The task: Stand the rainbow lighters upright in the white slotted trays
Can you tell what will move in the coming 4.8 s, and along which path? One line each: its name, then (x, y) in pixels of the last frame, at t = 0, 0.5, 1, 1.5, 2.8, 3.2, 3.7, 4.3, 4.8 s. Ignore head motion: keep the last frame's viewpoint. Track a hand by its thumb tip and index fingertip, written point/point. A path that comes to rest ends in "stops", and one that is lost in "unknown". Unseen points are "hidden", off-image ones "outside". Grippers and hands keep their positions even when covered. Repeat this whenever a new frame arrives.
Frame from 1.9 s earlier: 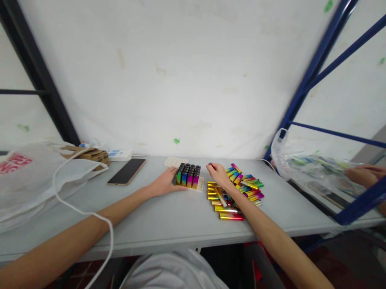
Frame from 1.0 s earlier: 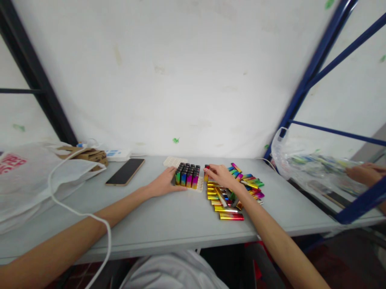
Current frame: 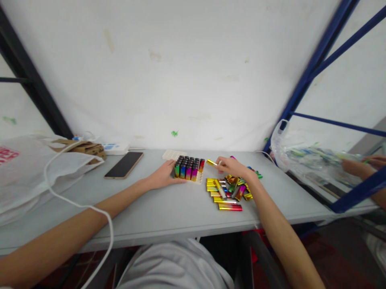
silver-gold rainbow lighter: (213, 164) (217, 158) (213, 157) (213, 158) (203, 169) (202, 169) (201, 171) (201, 167) (201, 167)
right hand: (213, 168)/(217, 169) (218, 146)/(216, 154) (209, 157)/(215, 165) (207, 158)/(214, 165) (199, 169)/(201, 171) (200, 168)/(202, 169) (197, 168)/(201, 172) (216, 170)/(220, 171) (218, 187)/(223, 181)

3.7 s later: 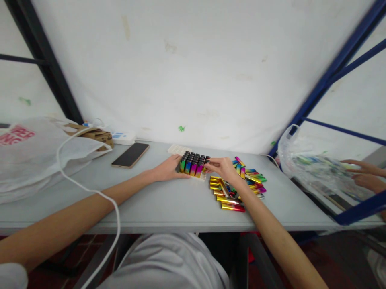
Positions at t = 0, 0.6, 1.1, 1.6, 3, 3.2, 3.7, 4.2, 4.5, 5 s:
silver-gold rainbow lighter: hidden hidden hidden (219, 171) (218, 161) (217, 153) (222, 152) (221, 156) (220, 155) (210, 167)
right hand: (202, 165)/(206, 170) (220, 169)/(223, 170) (222, 186)/(226, 180) (222, 170)/(222, 171) (219, 165)/(220, 164) (219, 155)/(220, 153) (219, 148)/(218, 151) (216, 154)/(221, 164) (213, 153)/(218, 163) (208, 162)/(217, 173)

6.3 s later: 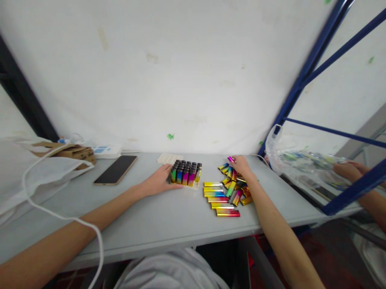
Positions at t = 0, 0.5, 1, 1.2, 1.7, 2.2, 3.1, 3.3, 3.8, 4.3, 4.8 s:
magenta-gold rainbow lighter: (232, 161) (220, 155) (213, 166) (213, 166) (204, 175) (200, 176) stops
blue-gold rainbow lighter: hidden hidden hidden hidden hidden (226, 167) (230, 165) (229, 162) (222, 166) (219, 164) (216, 167)
right hand: (232, 161)/(230, 160) (214, 152)/(215, 160) (207, 166)/(215, 173) (205, 163)/(214, 171) (200, 172)/(207, 181) (196, 176)/(203, 183) (226, 167)/(227, 167) (223, 163)/(224, 162) (218, 156)/(219, 161) (210, 161)/(218, 170) (208, 166)/(216, 172)

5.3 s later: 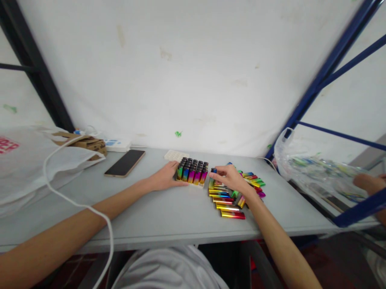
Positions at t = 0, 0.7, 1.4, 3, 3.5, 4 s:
white slotted tray full of lighters: (191, 178) (190, 179) (209, 161) stops
white slotted tray: (176, 155) (176, 155) (176, 155) (197, 175) stops
magenta-gold rainbow lighter: (203, 177) (202, 178) (218, 161) hidden hidden hidden
blue-gold rainbow lighter: hidden hidden (228, 169) (227, 157) (220, 157) (219, 163)
left hand: (189, 185)/(188, 168) (188, 185)/(186, 165) (208, 167)/(200, 159) (189, 184)/(188, 168) (192, 186)/(190, 172) (192, 184)/(189, 170)
right hand: (208, 174)/(219, 182) (210, 169)/(217, 180) (223, 171)/(222, 167) (223, 155)/(220, 156) (216, 155)/(219, 166) (213, 160)/(216, 169)

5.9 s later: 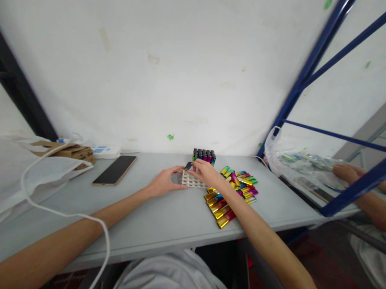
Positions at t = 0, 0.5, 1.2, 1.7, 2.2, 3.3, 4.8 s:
magenta-gold rainbow lighter: hidden hidden (235, 177) (220, 157) (212, 161) (190, 171) (185, 170)
left hand: (187, 187)/(187, 168) (188, 188)/(186, 173) stops
right hand: (187, 172)/(192, 172) (187, 170)/(190, 172) (233, 173)/(237, 175) (217, 158)/(218, 161) (206, 157)/(211, 167) (190, 170)/(195, 176) (216, 186)/(216, 185)

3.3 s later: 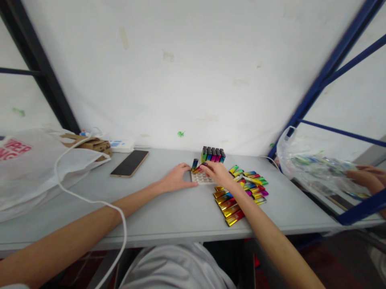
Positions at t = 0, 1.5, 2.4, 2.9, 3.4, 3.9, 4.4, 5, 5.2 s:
silver-gold rainbow lighter: (220, 188) (222, 183) (216, 158) (214, 162) (205, 173) (195, 173) stops
green-gold rainbow lighter: (234, 169) (234, 169) (234, 169) (234, 169) (234, 169) (234, 169) (231, 166) (229, 164) (229, 162)
right hand: (200, 167)/(204, 173) (224, 184)/(224, 183) (213, 154)/(214, 165) (208, 160)/(215, 171) (200, 164)/(209, 173) (193, 171)/(196, 173) (217, 157)/(218, 164) (229, 163)/(228, 158) (229, 164)/(228, 161)

